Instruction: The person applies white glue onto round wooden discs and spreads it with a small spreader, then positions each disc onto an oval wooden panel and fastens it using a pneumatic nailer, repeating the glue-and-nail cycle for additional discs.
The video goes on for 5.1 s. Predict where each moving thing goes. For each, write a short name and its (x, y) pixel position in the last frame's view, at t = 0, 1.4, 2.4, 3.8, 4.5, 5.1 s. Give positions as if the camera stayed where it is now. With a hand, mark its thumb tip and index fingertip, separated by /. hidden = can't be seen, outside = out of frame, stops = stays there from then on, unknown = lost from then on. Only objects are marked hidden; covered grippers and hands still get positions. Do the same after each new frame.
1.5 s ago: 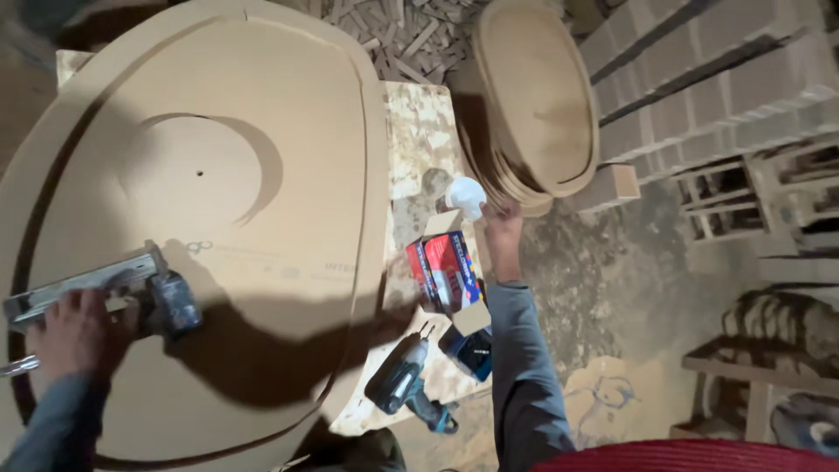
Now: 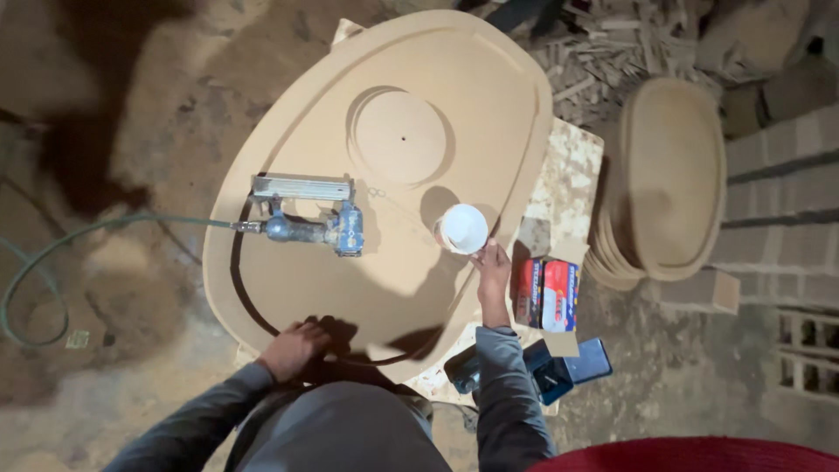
round wooden disc with center hole: (400, 136) (394, 143) (337, 287) (385, 274) (406, 267) (414, 241)
flat wooden glue spreader: hidden hidden hidden (470, 273) (480, 274) (453, 296)
left hand: (322, 348)/(336, 336) (396, 159)/(397, 147) (287, 282)/(300, 283) (348, 282)/(352, 270) (365, 264)/(372, 251) (361, 250)/(372, 232)
right hand: (492, 232)/(486, 228) (458, 317)/(461, 317) (470, 263)/(472, 266) (488, 304)/(483, 288) (496, 309)/(491, 294) (451, 343)/(451, 327)

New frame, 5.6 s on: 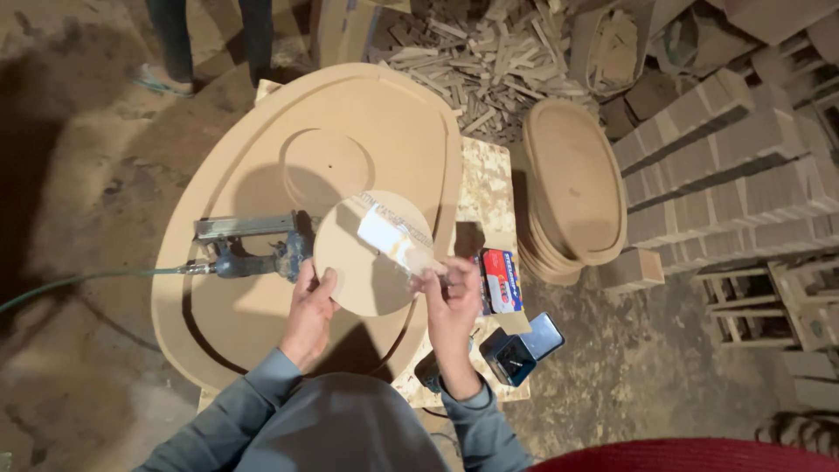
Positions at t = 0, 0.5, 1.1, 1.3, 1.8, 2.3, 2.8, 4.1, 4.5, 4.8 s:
round wooden disc with center hole: (374, 253) (345, 238) (328, 280) (339, 290) (330, 277) (326, 279) (345, 279) (330, 272) (315, 273) (309, 277)
flat wooden glue spreader: (400, 245) (346, 287) (414, 277) (393, 279) (412, 270) (392, 277) (358, 256) (306, 333) (358, 336) (398, 291)
left hand: (330, 272)/(335, 258) (299, 267)/(304, 254) (253, 266)/(273, 260) (264, 264)/(286, 260) (252, 252)/(278, 244) (257, 254)/(276, 245) (290, 261)/(301, 251) (261, 242)/(283, 243) (240, 241)/(267, 236) (237, 237)/(261, 237)
right hand: (429, 275)/(438, 269) (366, 313)/(372, 314) (441, 296)/(448, 296) (428, 288)/(438, 287) (440, 278)/(447, 277) (427, 298)/(425, 280) (362, 283)/(361, 262) (358, 374)/(327, 349) (414, 361)/(384, 341) (453, 305)/(423, 299)

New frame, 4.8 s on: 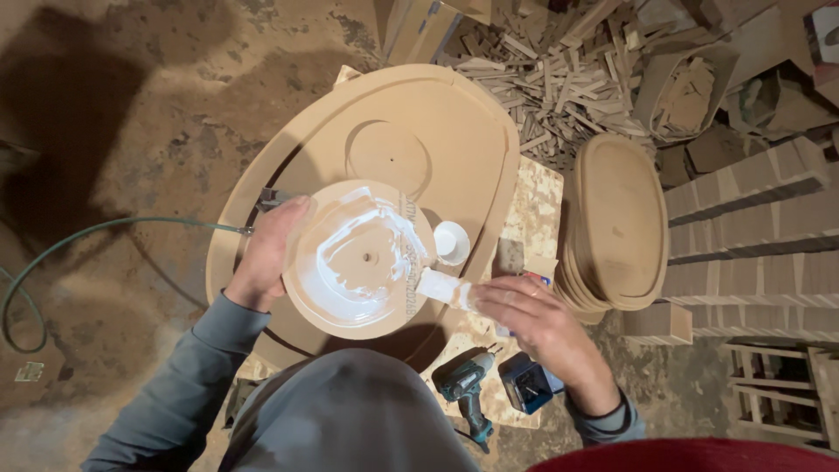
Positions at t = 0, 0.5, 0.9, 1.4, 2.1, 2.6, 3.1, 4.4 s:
round wooden disc with center hole: (362, 258) (371, 266) (347, 255) (370, 281) (343, 228) (342, 223) (352, 263) (374, 251)
flat wooden glue spreader: (448, 290) (358, 273) (408, 309) (403, 234) (419, 267) (434, 294) (450, 245) (431, 220)
left hand: (304, 204)/(325, 209) (319, 216)/(338, 221) (284, 211)/(298, 216) (310, 226)/(334, 227) (249, 203)/(255, 220) (243, 200)/(254, 227) (268, 220)/(270, 244) (303, 224)/(320, 228)
right hand: (501, 316)/(473, 303) (411, 324)/(384, 291) (463, 349)/(436, 320) (464, 276)/(439, 251) (439, 323)/(428, 296) (478, 310)/(472, 311) (498, 241)/(498, 241) (455, 273)/(444, 251)

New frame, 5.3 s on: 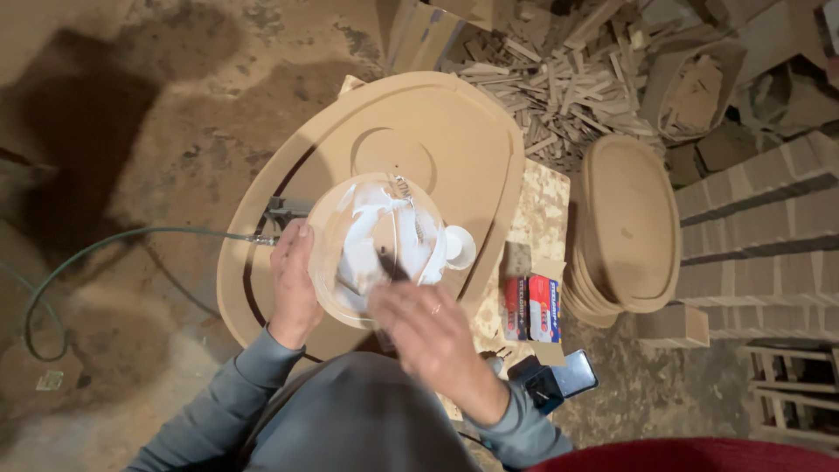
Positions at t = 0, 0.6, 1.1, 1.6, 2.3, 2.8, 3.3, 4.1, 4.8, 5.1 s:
round wooden disc with center hole: (376, 249) (394, 260) (387, 250) (372, 249) (378, 256) (361, 256) (366, 260) (345, 240) (246, 322) (209, 334)
flat wooden glue spreader: (367, 273) (410, 212) (353, 262) (390, 333) (370, 280) (430, 319) (432, 235) (523, 262) (471, 269) (471, 269)
small wooden spacer block: hidden hidden hidden hidden hidden hidden hidden hidden (332, 370) (365, 370)
left hand: (305, 228)/(327, 225) (334, 243)/(348, 233) (322, 231)/(340, 225) (313, 227)/(313, 201) (336, 204)/(349, 215) (305, 191)/(319, 201) (306, 207)/(313, 223) (263, 220)/(264, 244) (152, 345)/(180, 317) (107, 373)/(127, 393)
right hand: (399, 325)/(383, 296) (438, 240)/(435, 220) (378, 319)/(361, 294) (435, 376)/(415, 358) (416, 324)/(388, 297) (481, 347)/(461, 332) (478, 282)/(455, 255) (533, 282)/(533, 276) (378, 371)/(378, 359) (347, 383)/(331, 364)

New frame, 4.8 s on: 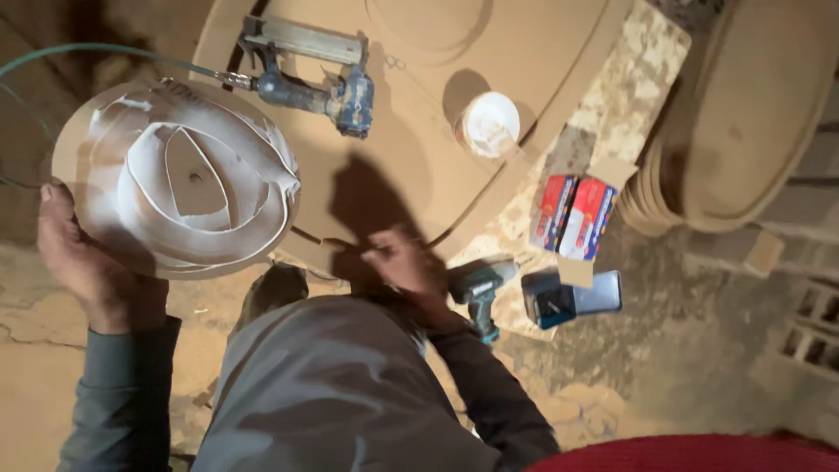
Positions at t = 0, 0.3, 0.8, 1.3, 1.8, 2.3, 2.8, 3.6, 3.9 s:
round wooden disc with center hole: (181, 178) (155, 184) (199, 218) (269, 249) (347, 258) (378, 244) (397, 242) (397, 199) (394, 203)
small wooden spacer block: (321, 241) (358, 247) (417, 257) hidden hidden hidden (425, 255) stops
left hand: (36, 195)/(78, 160) (20, 213)/(58, 237) (92, 218)/(111, 248) (172, 266)/(199, 263) (257, 255)/(289, 229) (296, 230)/(332, 216) (270, 239)/(311, 194) (361, 189)/(351, 164) (356, 195)/(349, 170)
right hand: (372, 250)/(376, 237) (338, 256)/(323, 233) (421, 260)/(411, 249) (434, 256)/(416, 246) (419, 255)/(435, 201) (436, 261)/(483, 235) (499, 255)/(517, 249) (432, 193)/(434, 179) (428, 204)/(430, 190)

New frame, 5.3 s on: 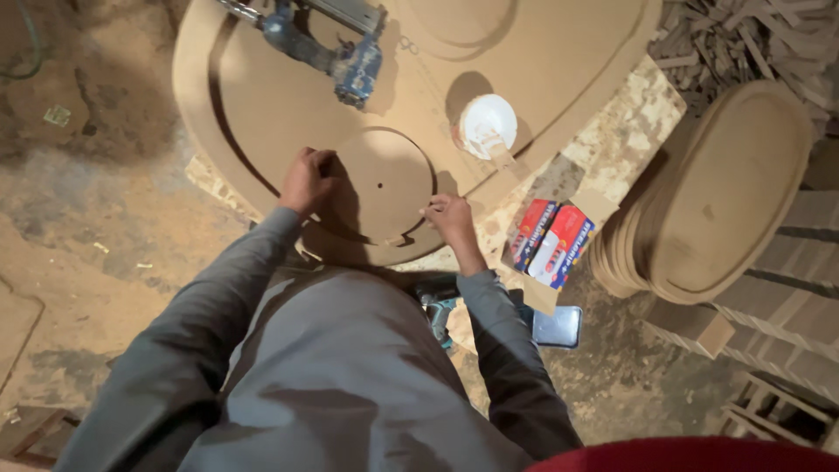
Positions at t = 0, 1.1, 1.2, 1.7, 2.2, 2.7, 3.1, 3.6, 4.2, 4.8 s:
blue pneumatic nailer: (325, 41) (325, 41) (325, 41) (325, 41) (325, 41) (335, 36) (362, 226) (395, 291) (364, 260) (353, 246)
left hand: (338, 172)/(337, 143) (339, 168)/(338, 148) (338, 167)/(339, 149) (339, 170)/(340, 150) (336, 140)/(330, 118) (325, 70)/(327, 46) (321, 248)/(349, 231) (364, 154)/(373, 122) (355, 154)/(360, 131) (351, 146)/(365, 127)
right hand: (415, 200)/(423, 189) (415, 195)/(424, 183) (415, 195)/(425, 182) (415, 195)/(426, 181) (439, 200)/(451, 184) (370, 292)/(373, 286) (352, 258)/(367, 246) (399, 287)/(399, 283) (350, 252)/(363, 250) (340, 241)/(348, 244)

